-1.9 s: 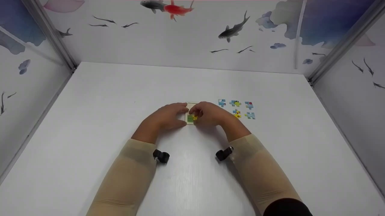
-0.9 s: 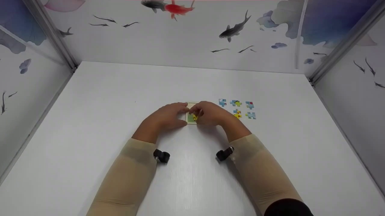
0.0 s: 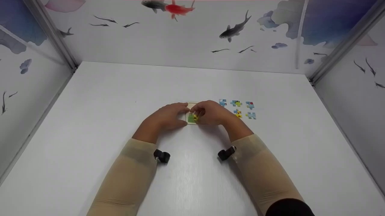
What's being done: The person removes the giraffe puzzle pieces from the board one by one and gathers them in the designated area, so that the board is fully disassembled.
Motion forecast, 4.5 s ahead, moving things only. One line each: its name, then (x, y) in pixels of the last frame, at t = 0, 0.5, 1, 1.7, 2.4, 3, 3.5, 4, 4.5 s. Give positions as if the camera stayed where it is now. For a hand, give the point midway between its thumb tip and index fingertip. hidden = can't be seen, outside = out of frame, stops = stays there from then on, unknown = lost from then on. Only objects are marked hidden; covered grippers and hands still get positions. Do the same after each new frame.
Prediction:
green corner puzzle piece with yellow patch: (192, 118) (194, 118) (205, 113) (226, 120) (226, 125) stops
right hand: (197, 118) (199, 116) (210, 112) (231, 119) (231, 123) (213, 117) (206, 118) (205, 121) (204, 121)

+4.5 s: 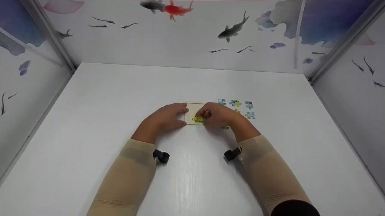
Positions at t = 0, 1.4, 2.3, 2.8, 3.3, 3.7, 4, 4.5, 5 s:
yellow giraffe body puzzle piece: (199, 119) (198, 119) (199, 118) (210, 117) (235, 121) (236, 125) stops
right hand: (204, 121) (201, 120) (203, 115) (215, 113) (238, 118) (241, 120) (241, 120) (232, 114) (211, 112)

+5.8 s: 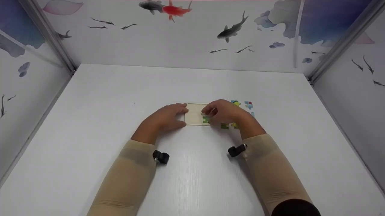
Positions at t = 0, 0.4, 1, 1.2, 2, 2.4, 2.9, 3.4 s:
plain green corner puzzle piece: (206, 119) (207, 119) (207, 118) (210, 118) (249, 123) (252, 126) stops
right hand: (209, 118) (209, 115) (211, 116) (213, 114) (251, 118) (255, 122) (255, 121) (253, 118)

